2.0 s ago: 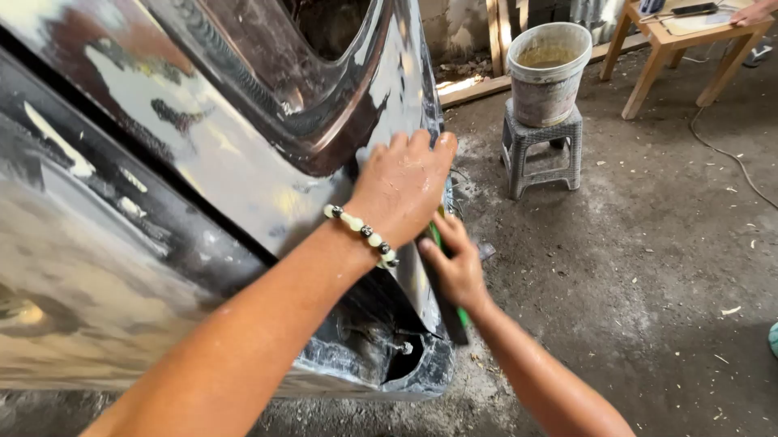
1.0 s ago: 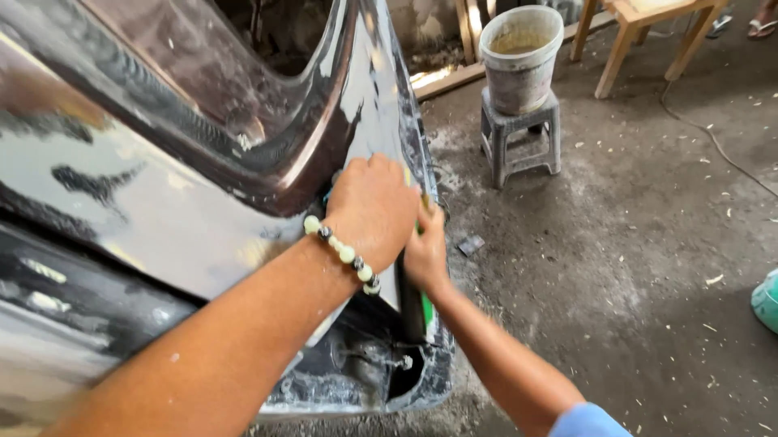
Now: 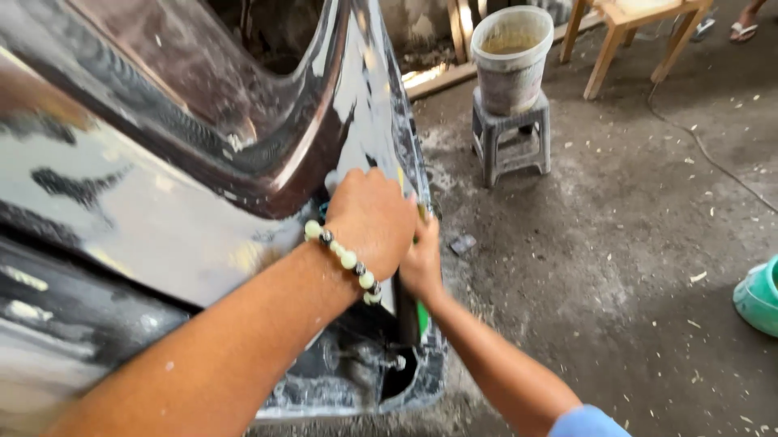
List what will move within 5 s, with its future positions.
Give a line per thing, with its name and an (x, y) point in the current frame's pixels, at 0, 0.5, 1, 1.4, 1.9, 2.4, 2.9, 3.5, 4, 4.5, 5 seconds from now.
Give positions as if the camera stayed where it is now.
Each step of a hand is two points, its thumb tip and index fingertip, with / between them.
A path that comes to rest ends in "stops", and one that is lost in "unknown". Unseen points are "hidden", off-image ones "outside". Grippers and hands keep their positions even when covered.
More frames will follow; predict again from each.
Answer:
long black and green sanding block: (411, 285) (410, 322) (413, 289) (411, 314) (415, 282) (411, 327) (413, 288) (409, 278) (398, 338) (406, 284) (395, 351)
left hand: (391, 238)/(390, 224) (391, 240)/(390, 226) (388, 247)/(390, 231) (391, 245)/(392, 230) (392, 249)/(391, 237) (391, 254)/(390, 235) (392, 254)/(395, 236) (389, 247)/(392, 228) (393, 240)/(391, 220) (391, 228)/(385, 210) (389, 237)/(385, 203)
right hand: (390, 234)/(396, 209) (401, 258)/(398, 235) (397, 236)/(414, 207) (401, 257)/(407, 229) (399, 234)/(415, 201) (400, 280)/(406, 250) (393, 245)/(399, 225) (378, 228)/(408, 185) (382, 267)/(389, 235) (384, 235)/(397, 204) (384, 278)/(384, 245)

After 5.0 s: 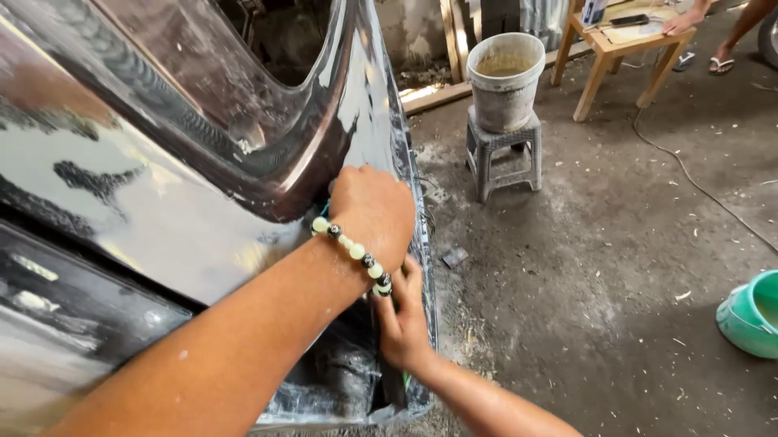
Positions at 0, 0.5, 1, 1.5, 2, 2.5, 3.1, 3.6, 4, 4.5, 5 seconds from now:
long black and green sanding block: (389, 350) (407, 289) (405, 326) (403, 314) (456, 300) (494, 322) (497, 333) (475, 325) (485, 353) (463, 349) (492, 371)
small blue cloth: (326, 208) (330, 179) (333, 204) (351, 190) (369, 177) (387, 164) hidden hidden hidden hidden hidden
left hand: (387, 236)/(384, 205) (392, 231)/(388, 213) (392, 237)/(390, 215) (395, 223)/(389, 210) (412, 261)/(399, 221) (394, 192)/(386, 158) (423, 222)/(407, 196) (428, 302)/(415, 279) (404, 242)/(395, 213) (418, 280)/(405, 245) (422, 327)/(413, 317)
right hand: (380, 279)/(381, 246) (392, 234)/(399, 211) (393, 278)/(398, 245) (400, 258)/(413, 230) (456, 249)/(450, 232) (486, 269)/(476, 257) (487, 281)/(480, 274) (467, 275)/(458, 271) (468, 296)/(460, 293) (450, 291)/(437, 288) (485, 314)/(473, 332)

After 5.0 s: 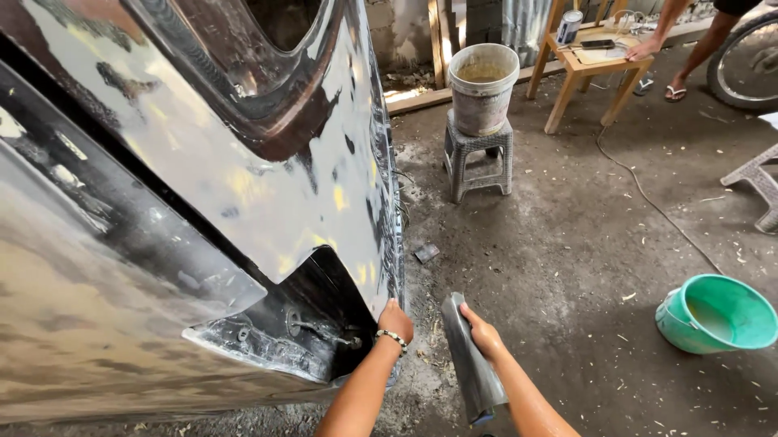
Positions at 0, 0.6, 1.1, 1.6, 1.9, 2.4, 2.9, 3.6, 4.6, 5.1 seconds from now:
long black and green sanding block: (469, 358) (507, 326) (572, 243) (492, 195) (459, 175) (477, 119) (469, 156) (471, 160) (383, 64) (395, 74)
small blue cloth: hidden (506, 268) (582, 201) (513, 147) (454, 115) (458, 87) (455, 123) (457, 138) outside outside
left hand: (406, 319)/(398, 310) (518, 269)/(509, 265) (597, 195)/(584, 208) (521, 139)/(516, 152) (460, 107)/(455, 114) (463, 91)/(451, 84) (457, 126)/(447, 125) (467, 129)/(456, 138) (344, 9)/outside outside
right hand: (466, 306)/(453, 323) (489, 283)/(482, 288) (573, 247)/(561, 253) unknown

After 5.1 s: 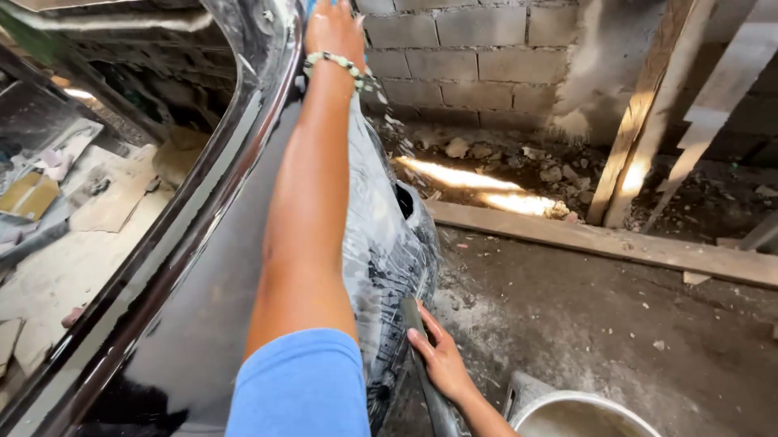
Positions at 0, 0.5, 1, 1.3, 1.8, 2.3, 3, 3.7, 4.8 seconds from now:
long black and green sanding block: (428, 370) (368, 333) (383, 376) (411, 370) (368, 390) (387, 398) (406, 411) (418, 406) outside
small blue cloth: (319, 6) (284, 239) (349, 152) (389, 81) (223, 413) (333, 184) (355, 280) (380, 203) (370, 374)
left hand: (366, 53)/(366, 10) (303, 290)/(327, 246) (363, 206)/(373, 169) (395, 137)/(391, 114) outside/(249, 416) (344, 235)/(353, 197) (347, 329)/(358, 287) (382, 252)/(385, 224) (364, 409)/(368, 384)
right hand: (413, 330)/(418, 303) (366, 289)/(380, 262) (373, 331)/(383, 299) (401, 329)/(409, 303) (369, 338)/(361, 318) (381, 355)/(380, 329) (403, 357)/(401, 334) (410, 357)/(406, 335) (414, 379)/(404, 366)

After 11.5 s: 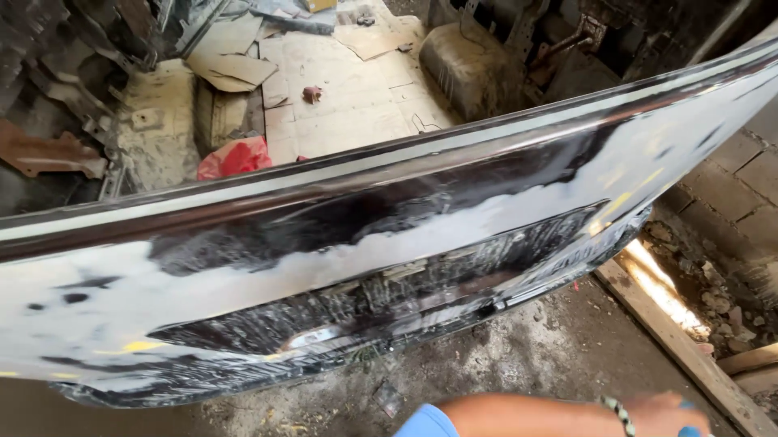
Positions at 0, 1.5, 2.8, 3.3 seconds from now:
long black and green sanding block: hidden (478, 293) (347, 338) (454, 398)
small blue cloth: hidden (518, 187) (246, 272) (505, 213)

